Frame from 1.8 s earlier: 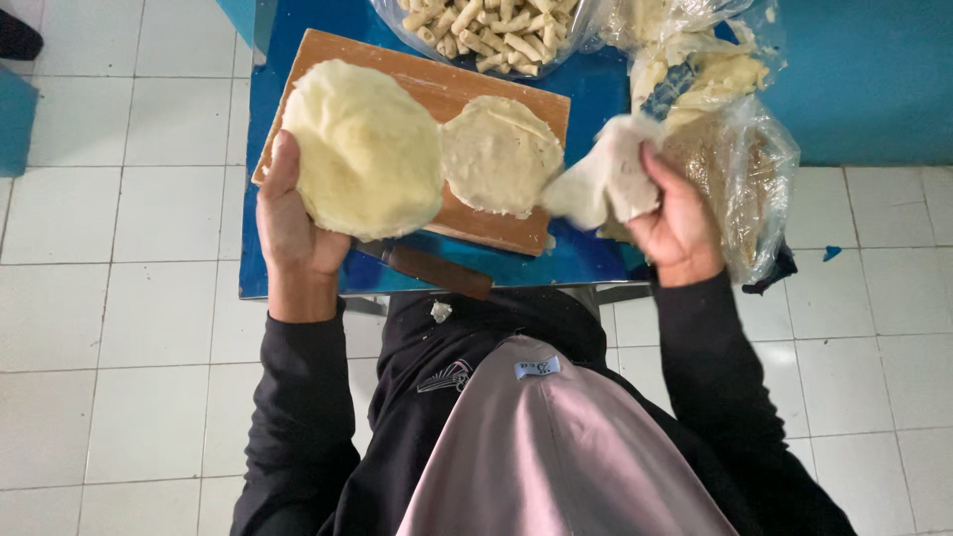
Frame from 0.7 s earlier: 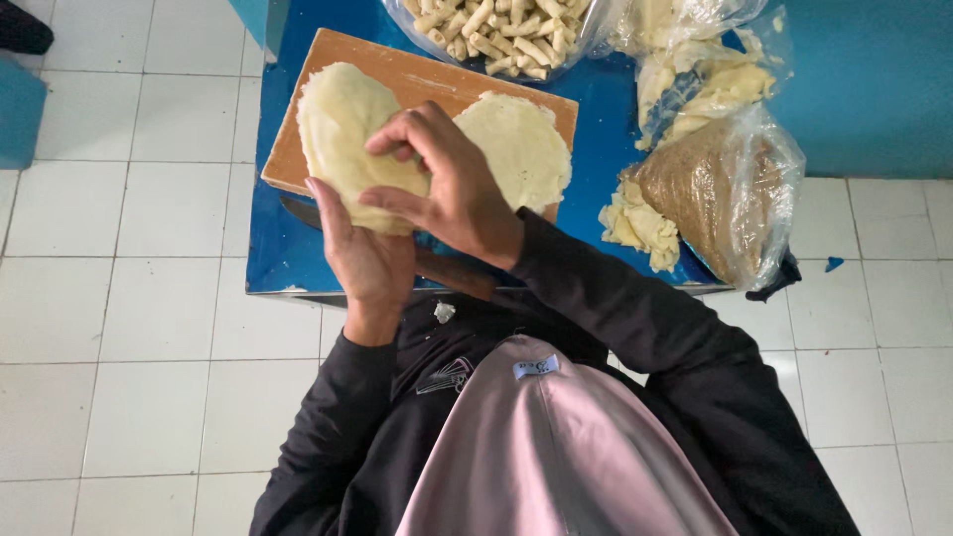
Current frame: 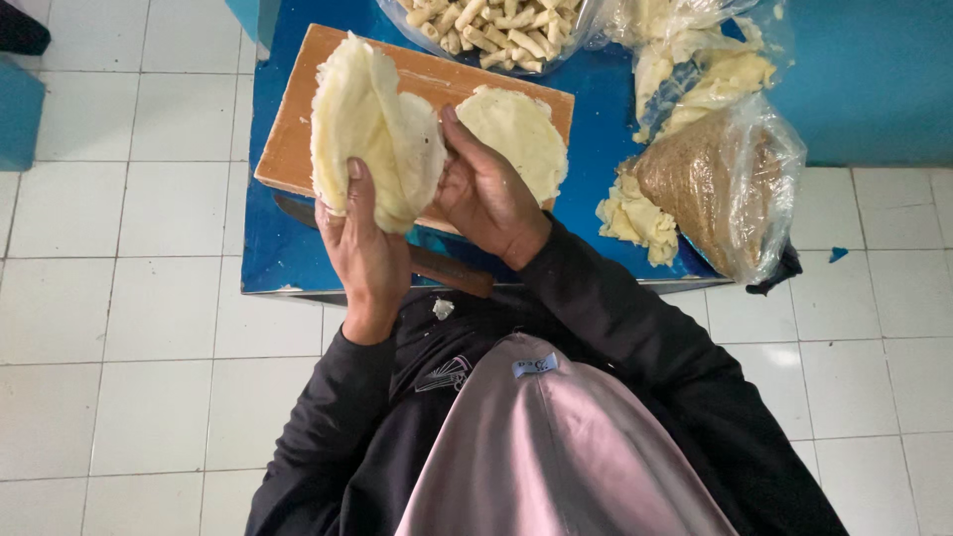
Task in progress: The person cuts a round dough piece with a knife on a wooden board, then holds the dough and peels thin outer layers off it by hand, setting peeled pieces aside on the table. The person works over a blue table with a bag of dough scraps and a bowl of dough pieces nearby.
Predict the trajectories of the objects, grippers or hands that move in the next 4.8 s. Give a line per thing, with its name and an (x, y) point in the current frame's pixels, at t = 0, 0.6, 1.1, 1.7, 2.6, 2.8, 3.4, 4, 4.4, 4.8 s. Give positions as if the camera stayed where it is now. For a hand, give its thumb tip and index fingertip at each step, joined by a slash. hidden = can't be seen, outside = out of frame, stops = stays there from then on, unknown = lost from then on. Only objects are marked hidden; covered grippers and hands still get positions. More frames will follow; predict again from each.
stack of round dough sheets: (362, 134) (371, 145) (346, 154) (313, 151) (364, 130) (376, 131) (393, 134) (397, 141) (402, 140) (405, 140)
thin round dough sheet: (414, 149) (439, 151) (542, 133) (497, 144) (523, 127) stops
thin round dough sheet: hidden hidden hidden hidden (385, 150) (397, 158) (410, 157) (412, 161) stops
left hand: (352, 168)/(343, 137) (330, 151)/(351, 112) (270, 152)/(296, 116) (218, 166)/(262, 119) (364, 166)/(360, 130) (386, 169)/(372, 139) (399, 179)/(391, 140) (391, 179)/(387, 138) (401, 186)/(391, 145) (396, 190)/(385, 143)
right hand: (450, 122)/(408, 119) (478, 133)/(455, 122) (617, 91)/(606, 85) (529, 202)/(500, 180) (395, 172)/(391, 163) (409, 161)/(402, 156) (414, 171)/(406, 170) (423, 169)/(422, 162) (423, 174)/(423, 175) (435, 171)/(442, 177)

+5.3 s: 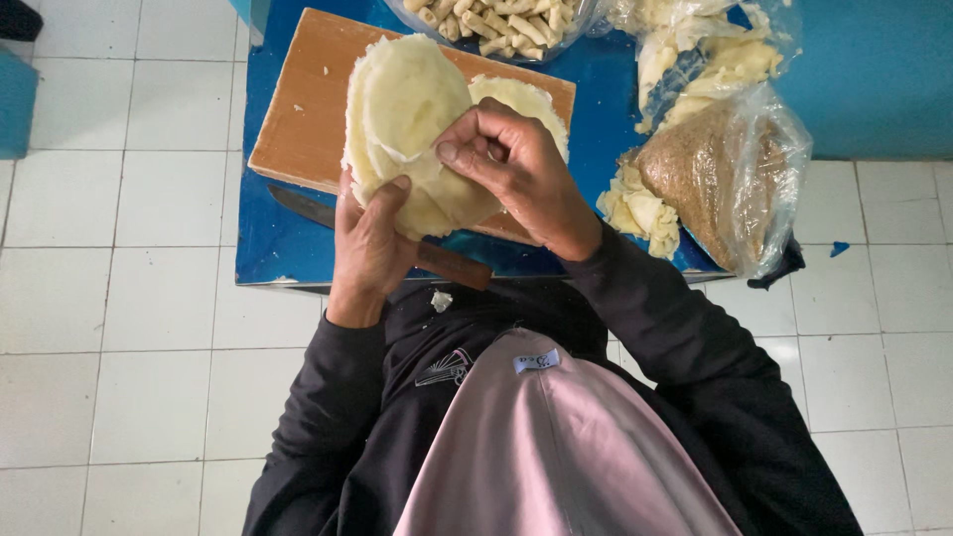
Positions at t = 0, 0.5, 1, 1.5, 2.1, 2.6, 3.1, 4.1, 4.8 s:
stack of round dough sheets: (405, 131) (404, 134) (409, 141) (410, 144) (411, 147) (408, 145) (428, 148) (407, 123) (437, 171)
thin round dough sheet: (420, 146) (423, 146) (439, 148) (437, 145) (449, 133) (447, 132) (457, 125) (447, 96) (479, 102)
left hand: (402, 182)/(391, 134) (413, 169)/(395, 128) (394, 160)/(388, 128) (411, 146)/(386, 99) (437, 179)/(373, 112) (411, 201)/(352, 88) (447, 199)/(405, 103) (436, 175)/(394, 101) (405, 164)/(420, 123)
right hand: (444, 155)/(445, 161) (444, 133)/(449, 135) (461, 115)/(443, 122) (438, 151)/(439, 129) (433, 163)/(431, 112) (478, 145)/(467, 112) (459, 115)/(447, 104) (465, 148)/(483, 115) (523, 99)/(497, 79)

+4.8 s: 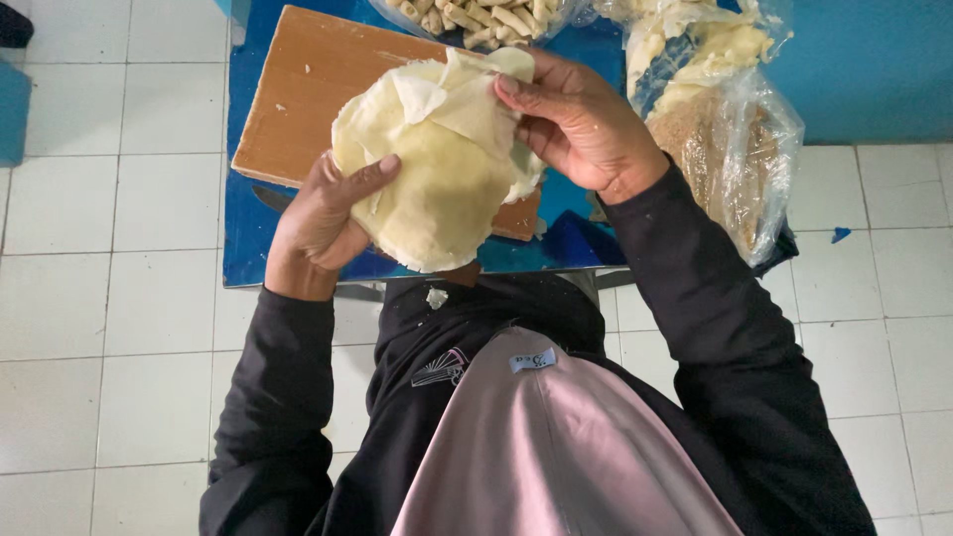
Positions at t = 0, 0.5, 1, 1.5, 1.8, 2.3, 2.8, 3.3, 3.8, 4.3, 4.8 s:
stack of round dough sheets: (424, 167) (438, 187) (406, 244) (307, 196) (288, 181) (291, 165) (317, 135) (313, 131) (322, 113) (401, 113) (403, 115)
thin round dough sheet: (465, 95) (477, 105) (538, 116) (534, 14) (485, 132) (482, 139) (483, 141) (474, 133) (473, 131) (483, 118) (493, 104)
thin round dough sheet: hidden hidden hidden hidden hidden hidden hidden hidden hidden (421, 110) (484, 115)
left hand: (391, 161)/(406, 119) (403, 157)/(424, 124) (395, 248)/(417, 187) (259, 169)/(270, 124) (234, 154)/(240, 119) (233, 142)/(247, 114) (243, 133)/(278, 100) (232, 136)/(266, 100) (247, 135)/(288, 87) (417, 148)/(398, 97) (392, 141)/(388, 85)
right hand: (508, 92)/(482, 72) (494, 153)/(484, 74) (580, 94)/(544, 68) (572, 29)/(567, 20) (504, 186)/(478, 156) (517, 98)/(516, 85) (507, 95)/(516, 75) (478, 189)/(479, 162) (469, 172)/(469, 159) (452, 111)/(456, 110) (521, 78)/(482, 70)

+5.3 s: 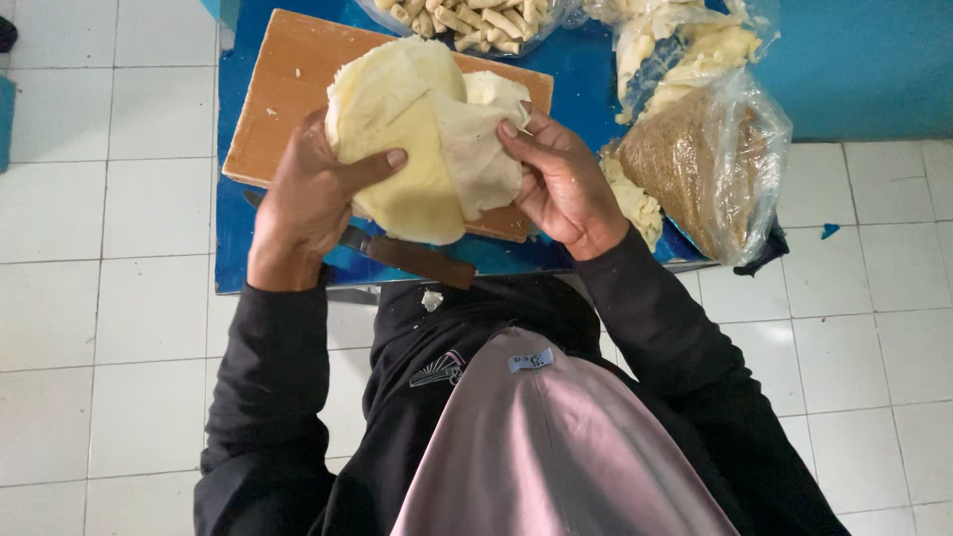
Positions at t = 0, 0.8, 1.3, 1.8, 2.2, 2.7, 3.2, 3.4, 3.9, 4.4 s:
stack of round dough sheets: (396, 137) (299, 140) (264, 115) (302, 101) (350, 95) (374, 94) (387, 101) (390, 103) (397, 101) (412, 106)
thin round dough sheet: (479, 152) (613, 31) (474, 133) (461, 140) (501, 95) stops
left hand: (408, 160)/(403, 98) (275, 140)/(269, 86) (207, 122)/(228, 83) (234, 124)/(272, 82) (279, 119)/(326, 72) (372, 133)/(372, 89) (402, 137)/(389, 91) (401, 137)/(394, 94) (396, 130)/(399, 91) (432, 169)/(412, 98)
right hand: (511, 131)/(488, 111) outside (495, 188)/(470, 158) (488, 146)/(475, 96) (450, 154)/(441, 92) (420, 134)/(419, 126) (425, 145)/(426, 133) (431, 138)/(434, 135) (430, 188)/(440, 165) (457, 157)/(457, 161)

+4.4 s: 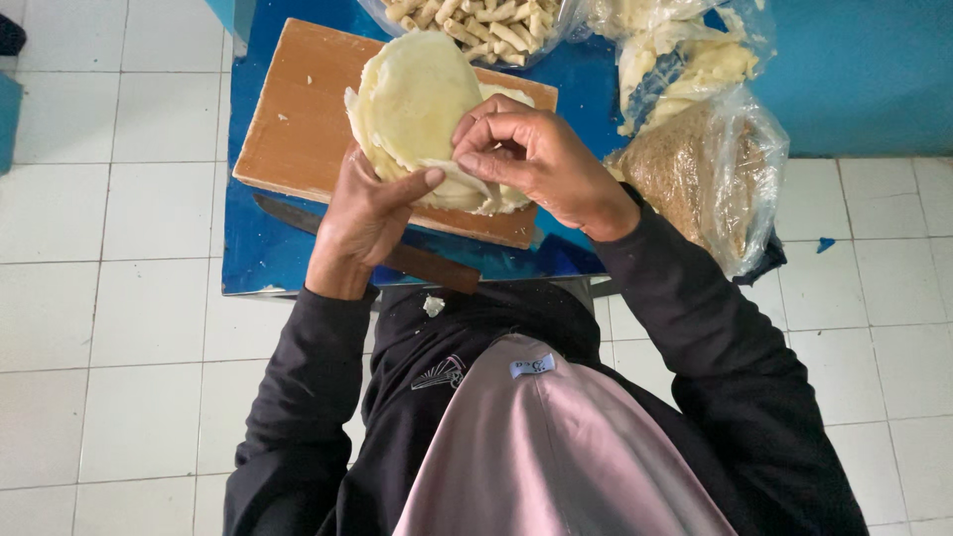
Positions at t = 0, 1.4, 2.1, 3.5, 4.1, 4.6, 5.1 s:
stack of round dough sheets: (418, 115) (433, 105) (446, 117) (437, 125) (419, 121) (448, 133) (402, 109)
thin round dough sheet: hidden hidden (458, 130) (477, 155) (499, 137) (497, 139) (498, 150)
left hand: (437, 176)/(419, 107) (435, 178)/(434, 123) (450, 164)/(454, 127) (428, 120)/(438, 106) (383, 117)/(410, 99) (421, 133)/(424, 106) (351, 125)/(365, 91)
right hand: (462, 165)/(462, 169) (443, 183)/(447, 158) (473, 162)/(467, 169) (521, 126)/(497, 121) (523, 109)/(506, 102) (488, 99)/(487, 92) (541, 117)/(502, 108)

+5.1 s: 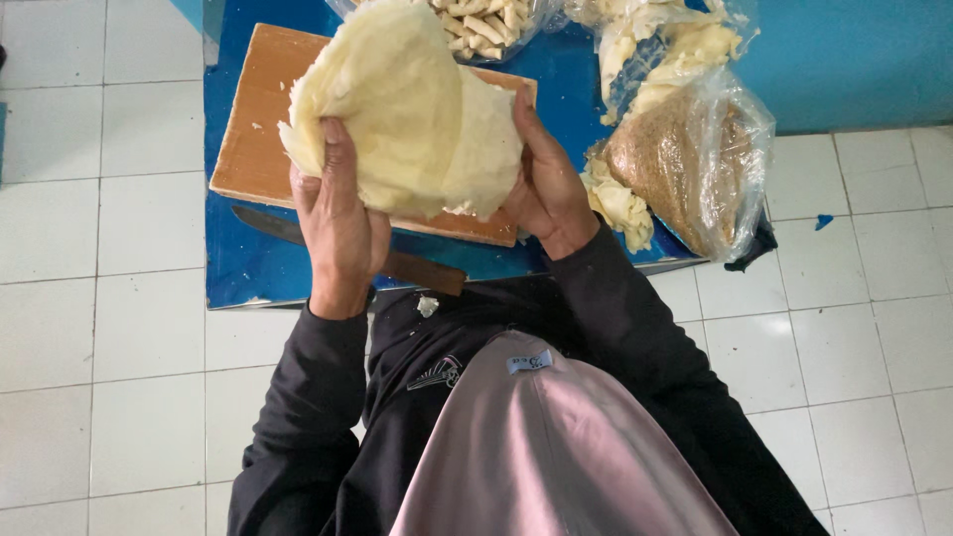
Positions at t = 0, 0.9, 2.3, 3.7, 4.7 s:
stack of round dough sheets: (380, 110) (256, 112) (363, 106) (412, 140) (377, 137)
thin round dough sheet: (482, 146) (607, 72) (477, 106) hidden hidden
thin round dough sheet: hidden hidden (380, 133) (466, 115) (449, 142)
left hand: (328, 129)/(341, 93) (187, 140)/(214, 92) (323, 132)/(355, 92) (388, 121)/(379, 138) (303, 116)/(316, 141)
right hand: (524, 109)/(484, 103) (630, 61)/(617, 48) (420, 149)/(422, 143) (501, 60)/(496, 75) (497, 93)/(497, 93)

